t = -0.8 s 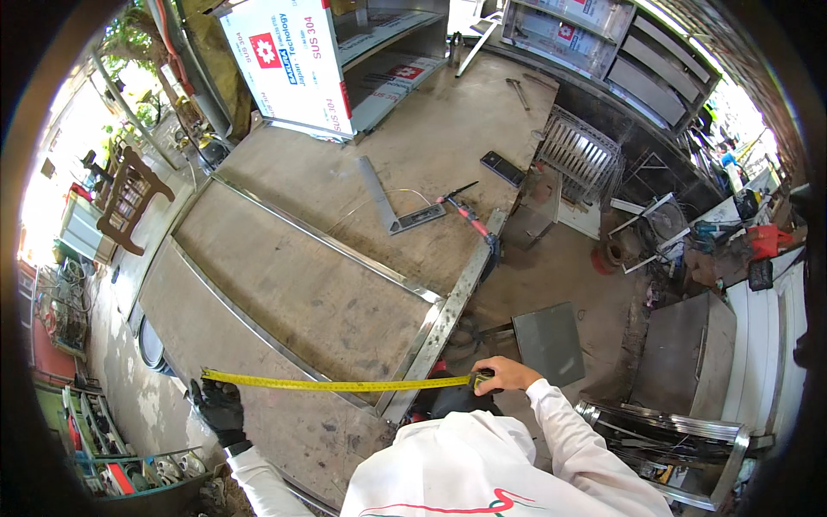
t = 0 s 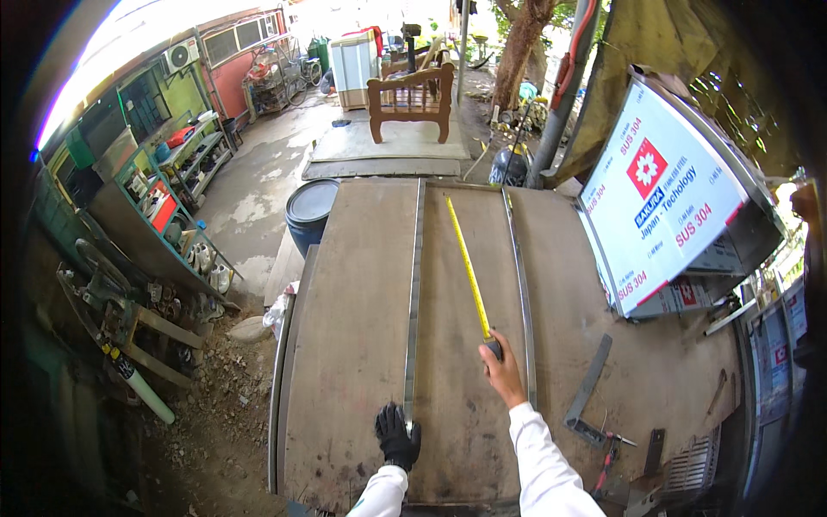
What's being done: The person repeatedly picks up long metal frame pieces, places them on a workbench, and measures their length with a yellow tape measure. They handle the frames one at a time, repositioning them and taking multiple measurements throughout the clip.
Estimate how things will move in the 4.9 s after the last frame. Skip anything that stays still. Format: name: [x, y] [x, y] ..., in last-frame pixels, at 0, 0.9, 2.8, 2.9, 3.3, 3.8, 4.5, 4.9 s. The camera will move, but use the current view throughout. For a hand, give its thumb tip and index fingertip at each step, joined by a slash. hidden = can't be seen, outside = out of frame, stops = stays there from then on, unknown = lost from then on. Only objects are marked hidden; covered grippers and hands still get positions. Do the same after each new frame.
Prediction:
yellow tape measure: [494, 348] [466, 276] outside outside outside outside outside outside
left hand: [417, 426]/[397, 408] [416, 430]/[397, 412] [395, 406]/[374, 386] unknown
right hand: [482, 348]/[489, 334] [453, 275]/[463, 267] outside/[532, 510] outside/[532, 510] outside/[535, 508] outside/[537, 509] outside outside

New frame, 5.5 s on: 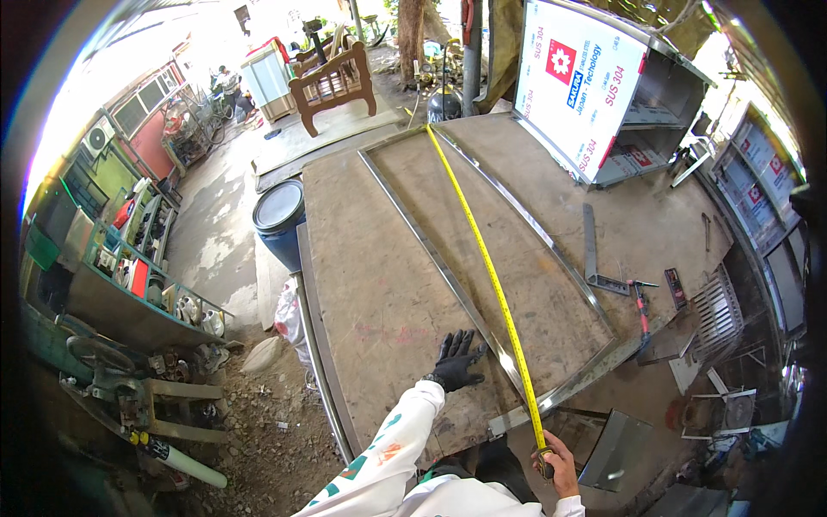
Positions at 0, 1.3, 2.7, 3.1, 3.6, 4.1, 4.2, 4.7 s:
yellow tape measure: [544, 461] [533, 450] [534, 450] [560, 414] [614, 328] [619, 277] [618, 279] hidden
rectangular stainless steel frame: [483, 248] [483, 248] [483, 248] [483, 248] [504, 260] [485, 247] [484, 247] [482, 237]
left hand: [482, 378]/[486, 343] [476, 376]/[478, 340] [471, 375]/[473, 341] [478, 367]/[470, 341] [508, 375]/[484, 375] [484, 387]/[463, 389] [467, 388]/[454, 391] [489, 344]/[467, 349]
right hand: [548, 456]/[546, 433] [524, 453]/[534, 435] [534, 443]/[529, 438] [564, 405]/[555, 397] [609, 315]/[612, 308] [613, 278]/[621, 263] [614, 285]/[622, 269] [600, 383]/[599, 378]

